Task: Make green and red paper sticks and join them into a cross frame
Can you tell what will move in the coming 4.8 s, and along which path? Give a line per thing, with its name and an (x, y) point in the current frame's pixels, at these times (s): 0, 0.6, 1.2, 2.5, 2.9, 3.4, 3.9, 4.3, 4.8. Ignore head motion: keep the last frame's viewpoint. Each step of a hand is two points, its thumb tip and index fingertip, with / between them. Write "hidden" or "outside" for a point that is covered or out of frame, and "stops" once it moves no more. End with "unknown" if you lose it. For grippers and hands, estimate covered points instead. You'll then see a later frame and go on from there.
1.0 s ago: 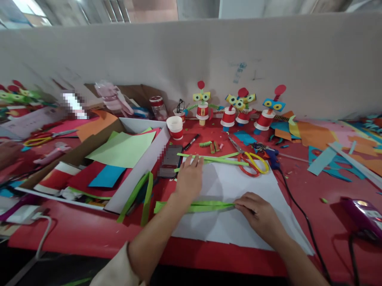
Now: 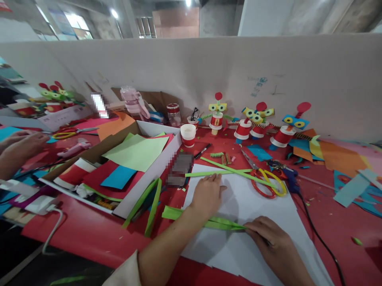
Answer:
folded green paper strip: (216, 223) (210, 220) (212, 223) (220, 216) (212, 206) (197, 206) (228, 209) (221, 206) (221, 206)
left hand: (222, 187)/(220, 176) (168, 181)/(177, 159) (185, 176)/(191, 171) (232, 186)/(223, 168) (245, 224)/(247, 220) (229, 212)/(235, 217) (223, 204)/(227, 210) (212, 205)/(213, 208) (207, 200)/(214, 205)
right hand: (250, 228)/(243, 229) (249, 229)/(244, 229) (249, 229)/(243, 230) (254, 225)/(246, 224) (262, 222)/(254, 218) (244, 216)/(238, 216) (235, 210)/(231, 210) (230, 206)/(226, 208) (231, 205)/(227, 207)

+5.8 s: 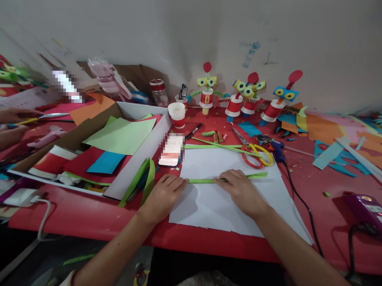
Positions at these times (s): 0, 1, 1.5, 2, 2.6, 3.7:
folded green paper strip: (209, 181) (197, 185) (180, 188) (183, 186) (186, 186) (185, 190)
left hand: (179, 187)/(190, 183) (231, 183)/(237, 179) (209, 180)/(218, 181) (216, 177)/(226, 173) (219, 175)/(226, 175) (222, 167)/(224, 175)
right hand: (224, 183)/(212, 181) (247, 186)/(240, 181) (239, 179)/(234, 176) (237, 173)/(230, 168) (245, 173)/(233, 169) (228, 159)/(228, 159)

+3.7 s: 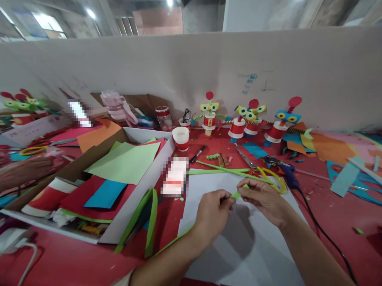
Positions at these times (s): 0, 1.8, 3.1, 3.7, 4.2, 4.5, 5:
folded green paper strip: (190, 230) (253, 189) (187, 221) (191, 220) (191, 219) (191, 220) (193, 210)
thin green paper stick: (233, 172) (233, 172) (233, 172) (229, 171) (228, 175) (225, 182) (227, 171)
left hand: (231, 198)/(233, 208) (204, 178)/(208, 186) (219, 202)/(223, 203) (222, 205)/(225, 204) (222, 206)/(226, 206) (222, 206)/(226, 207) (222, 207)/(229, 206)
right hand: (236, 192)/(236, 190) (266, 170)/(269, 176) (249, 179)/(250, 186) (265, 182)/(260, 180) (263, 183)/(262, 179) (267, 186)/(263, 177) (256, 191)/(254, 189)

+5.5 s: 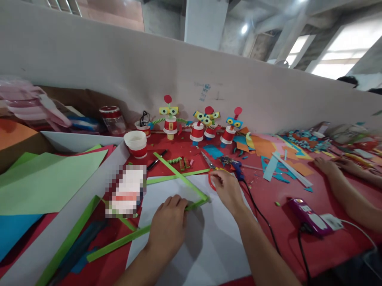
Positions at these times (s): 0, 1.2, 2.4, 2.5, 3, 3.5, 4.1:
blue hot glue gun: (236, 167) (236, 168) (240, 159) (239, 163) (228, 197) (214, 207) (217, 202)
left hand: (181, 212)/(188, 209) (181, 203)/(185, 202) (181, 208)/(186, 206) (181, 208)/(185, 206) (181, 208)/(184, 209) (179, 205)/(183, 207) (179, 205)/(183, 207)
right hand: (211, 179)/(207, 177) (237, 171)/(236, 167) (232, 170)/(237, 168) (230, 174)/(236, 169) (223, 202)/(226, 198) (215, 211)/(218, 215) (216, 206)/(220, 205)

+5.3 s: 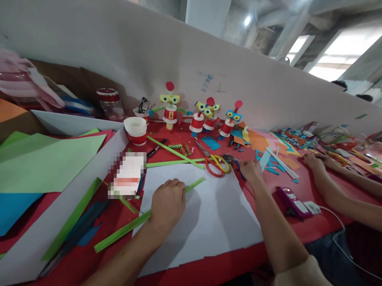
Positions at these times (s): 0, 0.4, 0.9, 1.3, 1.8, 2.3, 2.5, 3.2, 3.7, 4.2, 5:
folded green paper strip: (149, 214) (182, 172) (188, 177) (187, 177) (139, 204) (168, 154) (185, 150) (190, 177) (185, 188) (182, 191) (186, 188)
left hand: (179, 190)/(183, 192) (179, 177)/(179, 179) (187, 179)/(188, 184) (186, 179)/(186, 186) (176, 185)/(182, 186) (187, 183)/(195, 178) (187, 174)/(189, 171) (189, 184)/(185, 179) (182, 201)/(182, 194) (186, 201)/(186, 189) (178, 192)/(184, 190)
right hand: (236, 159)/(237, 162) (185, 177)/(183, 171) (192, 169)/(192, 173) (213, 157)/(213, 159) (202, 169)/(201, 165) (199, 171)/(197, 173) (192, 173)/(192, 175) (189, 173)/(190, 183) (190, 175)/(193, 182) (202, 167)/(205, 172) unknown

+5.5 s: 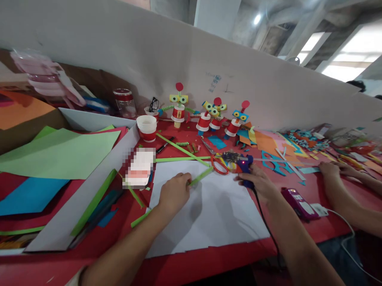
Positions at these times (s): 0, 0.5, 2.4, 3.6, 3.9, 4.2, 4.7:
folded green paper strip: (192, 184) (192, 183) (185, 189) (185, 172) (191, 172) (190, 173) (176, 162)
blue hot glue gun: (242, 162) (223, 180) (231, 171) (244, 166) (248, 165) stops
left hand: (187, 186)/(190, 184) (187, 186)/(190, 184) (178, 193)/(183, 190) (179, 174)/(183, 176) (180, 175)/(186, 177) (180, 169)/(188, 173) (180, 161)/(178, 162)
right hand: (239, 174)/(239, 169) (219, 189)/(220, 184) (226, 177)/(227, 174) (233, 147)/(231, 153) (194, 173)/(190, 177) (198, 172)/(195, 178) (193, 173)/(191, 180)

